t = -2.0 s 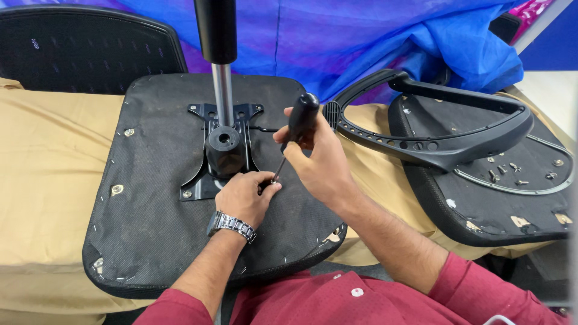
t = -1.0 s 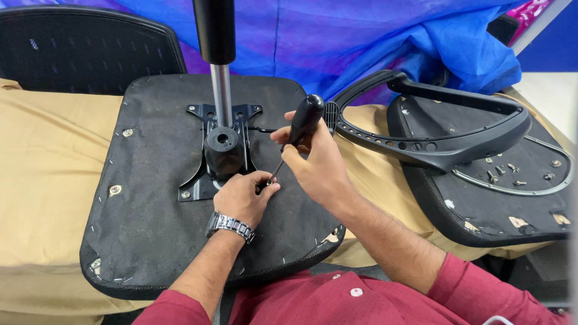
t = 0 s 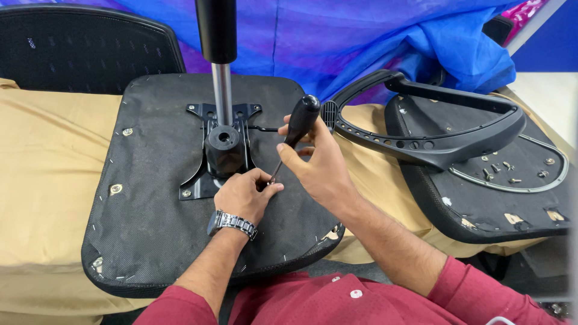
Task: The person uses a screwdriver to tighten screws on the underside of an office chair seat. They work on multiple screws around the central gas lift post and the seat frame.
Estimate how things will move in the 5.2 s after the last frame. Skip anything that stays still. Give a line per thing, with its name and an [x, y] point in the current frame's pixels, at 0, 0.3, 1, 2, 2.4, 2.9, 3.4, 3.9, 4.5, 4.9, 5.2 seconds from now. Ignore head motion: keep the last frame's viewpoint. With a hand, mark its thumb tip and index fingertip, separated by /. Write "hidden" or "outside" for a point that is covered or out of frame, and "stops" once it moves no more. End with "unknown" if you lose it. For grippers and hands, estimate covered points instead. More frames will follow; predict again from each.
right hand: [283, 150]/[290, 122] [286, 146]/[292, 114] [276, 152]/[285, 124] [285, 143]/[290, 113] [280, 143]/[287, 123] [285, 143]/[288, 117] [285, 147]/[291, 118] [284, 143]/[293, 118] [272, 152]/[277, 133] [275, 151]/[282, 132] [282, 145]/[290, 117]

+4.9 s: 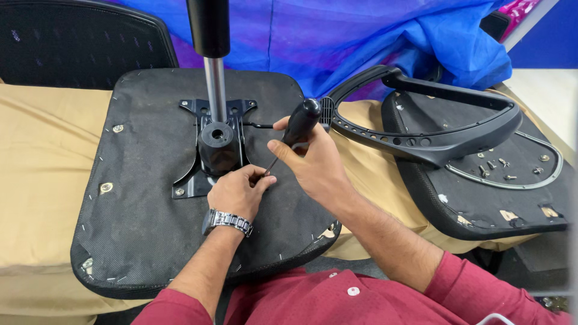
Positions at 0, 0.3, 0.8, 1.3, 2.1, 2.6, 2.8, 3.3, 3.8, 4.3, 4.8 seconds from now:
black-handled screwdriver: [297, 128] [303, 124] [301, 126] [296, 133] [298, 126] [307, 130] [300, 122] [300, 120] [310, 127] [303, 122] [300, 124]
right hand: [274, 148]/[281, 129] [281, 143]/[290, 114] [279, 146]/[288, 118] [275, 152]/[283, 130] [282, 150]/[285, 121] [282, 144]/[289, 127] [281, 139]/[294, 114] [286, 142]/[293, 115] [289, 144]/[297, 118] [283, 142]/[292, 117] [279, 148]/[290, 124]

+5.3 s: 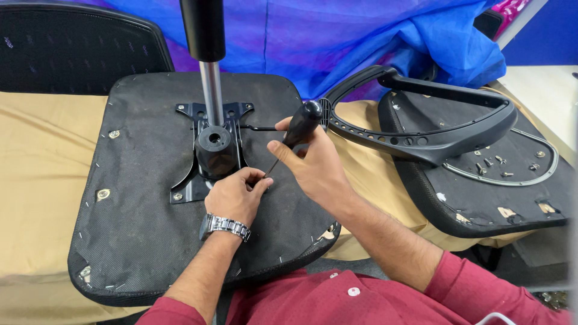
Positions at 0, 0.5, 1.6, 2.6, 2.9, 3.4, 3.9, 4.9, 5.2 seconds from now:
right hand: [273, 149]/[284, 130] [268, 151]/[279, 134] [277, 147]/[284, 120] [280, 140]/[288, 115] [272, 145]/[283, 114] [278, 144]/[284, 115] [280, 141]/[280, 116] [280, 143]/[291, 116] [284, 139]/[291, 114]

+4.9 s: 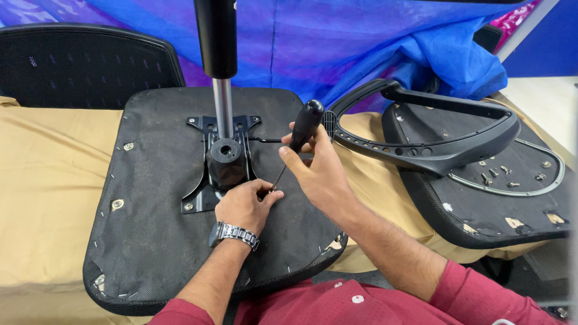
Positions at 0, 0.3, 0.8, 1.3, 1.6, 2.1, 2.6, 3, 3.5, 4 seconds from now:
right hand: [284, 153]/[295, 127] [289, 149]/[295, 125] [288, 153]/[294, 125] [281, 156]/[290, 133] [286, 149]/[295, 121] [284, 155]/[293, 126] [276, 157]/[289, 134] stops

